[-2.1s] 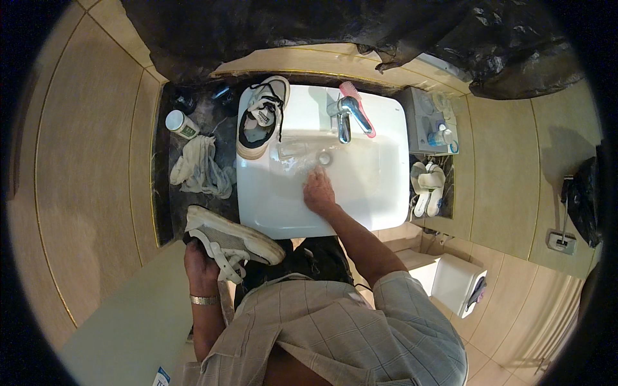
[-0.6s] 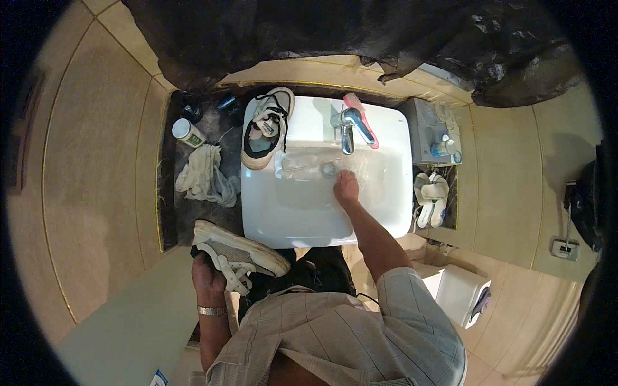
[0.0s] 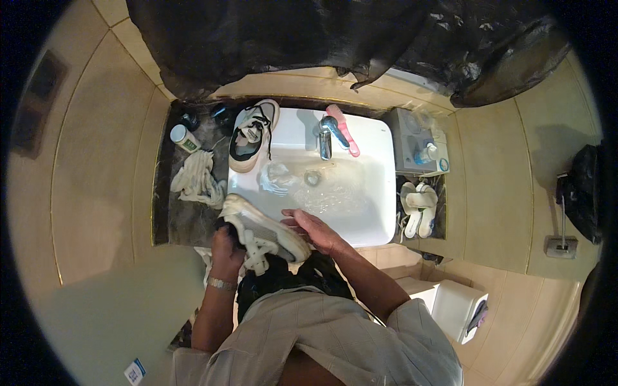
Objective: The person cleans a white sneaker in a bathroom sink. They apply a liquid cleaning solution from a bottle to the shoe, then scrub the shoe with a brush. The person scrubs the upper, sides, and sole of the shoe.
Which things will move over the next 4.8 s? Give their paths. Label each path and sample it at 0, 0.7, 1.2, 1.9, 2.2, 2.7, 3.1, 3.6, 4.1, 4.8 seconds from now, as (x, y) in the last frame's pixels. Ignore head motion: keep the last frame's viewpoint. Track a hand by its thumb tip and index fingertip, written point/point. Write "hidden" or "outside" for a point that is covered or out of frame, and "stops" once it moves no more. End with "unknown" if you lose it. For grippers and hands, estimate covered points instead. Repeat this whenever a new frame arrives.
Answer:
white sneaker without laces: (261, 232) (304, 226) (272, 225) (243, 248) (239, 248) (275, 223) (302, 235) (299, 229) (280, 225) (287, 214)
pale yellow scrub brush: (290, 170) hidden hidden (292, 168) (299, 177) (324, 198) (346, 197) (305, 247) (287, 254) (295, 216)
left hand: (230, 224)/(240, 217) (281, 220)/(292, 217) (281, 232)/(270, 245) (244, 248)/(250, 250) (241, 256)/(245, 247) (268, 235)/(276, 217) (293, 253)/(295, 228) (260, 232)/(290, 220) (249, 223)/(275, 210) (258, 215)/(278, 200)
right hand: (296, 212)/(284, 215) (322, 220)/(306, 216) (290, 220)/(276, 221) (302, 182)/(298, 163) (310, 183)/(310, 180) (332, 205)/(329, 190) (356, 206)/(353, 192) (321, 261)/(311, 242) (306, 266)/(299, 248) (311, 231)/(304, 211)

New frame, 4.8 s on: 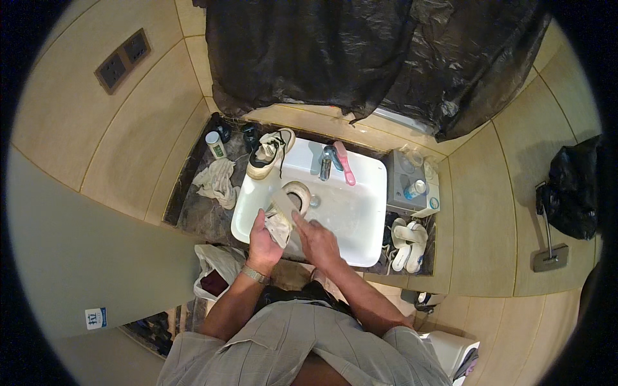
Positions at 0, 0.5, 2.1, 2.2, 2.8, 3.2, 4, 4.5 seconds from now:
white sneaker without laces: (283, 214) (286, 219) (285, 218) (285, 219) (291, 224) (296, 222) (288, 221) (286, 222)
pale yellow scrub brush: (287, 207) (290, 206) (294, 238) (294, 238) (278, 228) (270, 222) (289, 227) (296, 216)
left hand: (260, 209)/(279, 201) (266, 213)/(285, 205) (243, 212)/(281, 206) (243, 212)/(280, 204) (250, 215)/(286, 210) stops
right hand: (300, 231)/(297, 213) (301, 229)/(299, 212) (306, 263)/(301, 245) (308, 263)/(304, 245) (293, 250)/(290, 234) (287, 246)/(282, 228) (302, 253)/(298, 232) (308, 241)/(305, 222)

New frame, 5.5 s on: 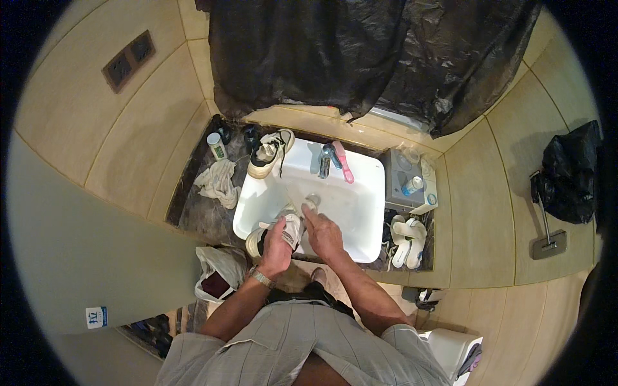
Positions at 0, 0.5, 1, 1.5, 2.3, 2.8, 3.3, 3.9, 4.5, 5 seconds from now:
white sneaker without laces: (275, 230) (276, 232) (275, 235) (278, 234) (270, 226) (269, 227) (263, 226) (259, 226) (258, 230) (256, 232)
pale yellow scrub brush: (298, 200) (287, 222) (298, 235) (303, 238) (287, 215) (268, 209) (296, 205) (288, 213) (255, 221) (260, 220)
left hand: (277, 218)/(289, 214) (288, 250)/(287, 245) (284, 253)/(284, 253) (285, 249)/(289, 241) (274, 237)/(278, 229) (268, 229)/(272, 221) (258, 221)/(270, 219) (270, 231)/(275, 228) (273, 236)/(275, 231) (266, 246)/(266, 241)
right hand: (308, 227)/(304, 211) (304, 237)/(297, 223) (317, 248)/(308, 236) (323, 252)/(314, 239) (302, 235)/(297, 218) (281, 230)/(277, 213) (312, 226)/(306, 210) (304, 228)/(297, 215) (275, 235)/(266, 222) (279, 237)/(272, 222)

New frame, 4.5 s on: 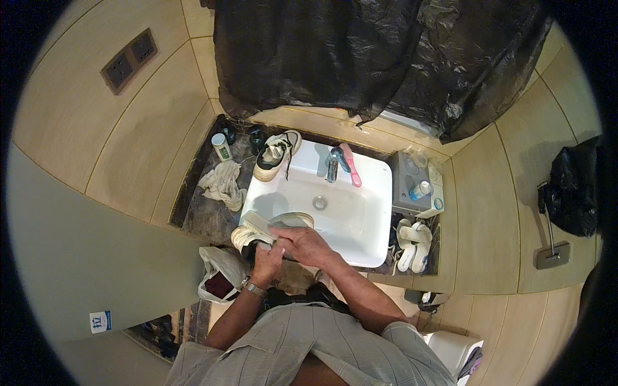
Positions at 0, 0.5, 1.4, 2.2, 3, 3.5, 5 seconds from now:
white sneaker without laces: (265, 234) (263, 237) (266, 232) (259, 226) (257, 233) (271, 247) (273, 242)
pale yellow scrub brush: (262, 226) (267, 224) (280, 222) (297, 226) (289, 213) (276, 217) (306, 225)
left hand: (280, 241)/(282, 236) (273, 250)/(273, 246) (260, 236)/(263, 228) (262, 239)/(262, 232) (261, 238)/(267, 238) (269, 244)/(271, 244) (271, 235)/(276, 232)
right hand: (282, 241)/(273, 226) (286, 243)/(279, 227) (294, 244)/(290, 227) (309, 241)/(307, 225) (308, 228)/(302, 212) (290, 232)/(287, 224) (304, 249)/(308, 236)

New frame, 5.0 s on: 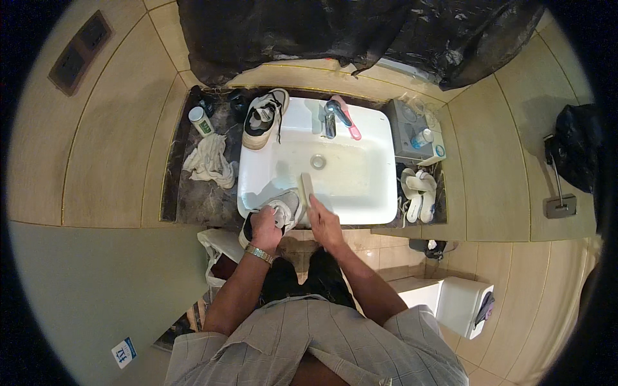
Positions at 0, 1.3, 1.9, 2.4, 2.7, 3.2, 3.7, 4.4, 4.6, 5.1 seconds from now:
white sneaker without laces: (275, 214) (266, 206) (273, 213) (266, 214) stops
pale yellow scrub brush: (308, 189) (296, 187) (292, 200) (286, 195) (276, 220) (276, 223) (276, 227) (282, 195) (287, 212) (287, 212)
left hand: (272, 208)/(276, 202) (251, 206)/(252, 201) (277, 194)/(280, 195) (265, 197)/(269, 204) (254, 195)/(264, 193) (247, 196)/(262, 194) (242, 193)/(264, 189) (256, 190)/(264, 186) (265, 195)/(268, 192) (266, 210)/(266, 206)
right hand: (311, 215)/(312, 201) (303, 207)/(302, 195) (297, 221)/(297, 205) (291, 217)/(291, 201) (287, 239)/(283, 224) (288, 243)/(283, 228) (288, 247)/(283, 229) (290, 219)/(291, 203) (295, 230)/(293, 216) (295, 231)/(293, 219)

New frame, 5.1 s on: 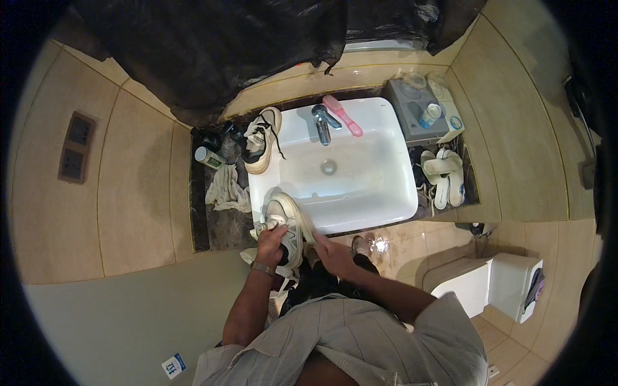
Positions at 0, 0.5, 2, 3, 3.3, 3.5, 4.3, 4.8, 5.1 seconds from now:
pale yellow scrub brush: (305, 225) (307, 228) (299, 226) (302, 237) (291, 205) (305, 242) (282, 220) (300, 213) (305, 229)
left hand: (286, 226)/(286, 222) (285, 228)/(284, 223) (289, 224)/(287, 217) (282, 213)/(284, 211) (280, 211)/(281, 207) (275, 211)/(280, 208) (254, 204)/(275, 198) (258, 203)/(274, 200) (260, 204)/(276, 202)
right hand: (315, 242)/(313, 230) (316, 243)/(315, 228) (312, 245)/(308, 229) (317, 252)/(312, 236) (304, 228)/(302, 214) (317, 257)/(312, 240) (297, 240)/(293, 224) (308, 232)/(309, 218) (312, 247)/(312, 234)

